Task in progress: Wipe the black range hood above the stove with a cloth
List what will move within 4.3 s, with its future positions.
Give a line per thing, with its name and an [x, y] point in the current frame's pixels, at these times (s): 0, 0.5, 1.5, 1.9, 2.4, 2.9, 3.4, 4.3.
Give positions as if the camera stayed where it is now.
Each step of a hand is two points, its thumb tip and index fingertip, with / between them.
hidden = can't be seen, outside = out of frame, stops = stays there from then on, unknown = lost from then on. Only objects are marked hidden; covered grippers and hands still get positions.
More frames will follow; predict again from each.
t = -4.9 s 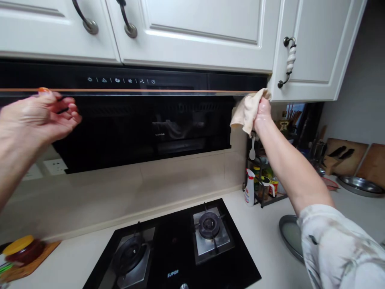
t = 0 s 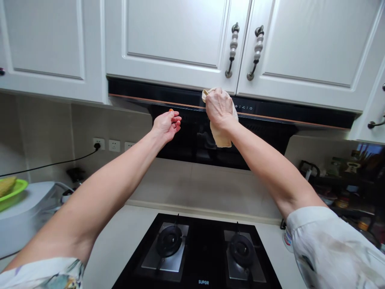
beige cleaning cloth: [221, 117] [173, 109] [138, 98] [157, 104] [222, 115] [281, 125] [329, 135] [246, 122]
left hand: [176, 108]/[176, 113] [142, 127]/[143, 129] [141, 154]/[143, 156] [156, 154]/[159, 157] [184, 155]/[187, 158] [205, 159]/[209, 162] [210, 165]/[214, 168] [203, 175]/[204, 177]
right hand: [207, 92]/[206, 95] [150, 81]/[151, 87] [112, 92]/[115, 87] [136, 102]/[134, 96] [205, 114]/[199, 107] [269, 120]/[260, 116] [323, 123]/[322, 119] [237, 119]/[231, 112]

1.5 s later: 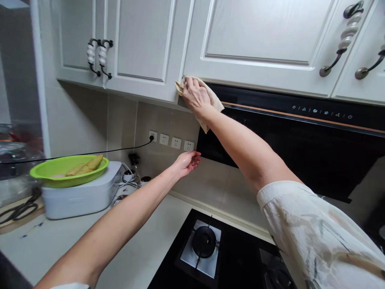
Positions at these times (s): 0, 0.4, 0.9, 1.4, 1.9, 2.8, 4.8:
beige cleaning cloth: [203, 98] [221, 105] [296, 121] outside outside [328, 132] [261, 131]
left hand: [196, 152]/[200, 154] [210, 154]/[214, 158] [237, 160]/[242, 164] [261, 168]/[268, 173] [266, 175]/[273, 180] [258, 185]/[260, 188] [214, 200]/[215, 201]
right hand: [185, 92]/[186, 88] [205, 103]/[201, 96] [276, 119]/[266, 110] [369, 133]/[347, 125] outside [317, 127]/[305, 118] [268, 109]/[269, 120]

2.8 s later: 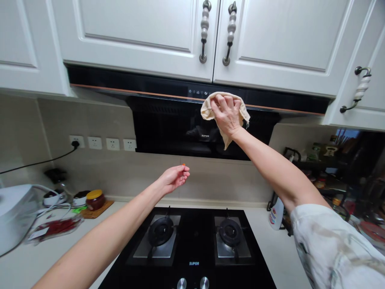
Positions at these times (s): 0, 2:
beige cleaning cloth: [226, 112] [189, 118]
left hand: [187, 167]/[187, 169] [148, 192]/[147, 193]
right hand: [216, 108]/[211, 102] [189, 96]/[194, 106]

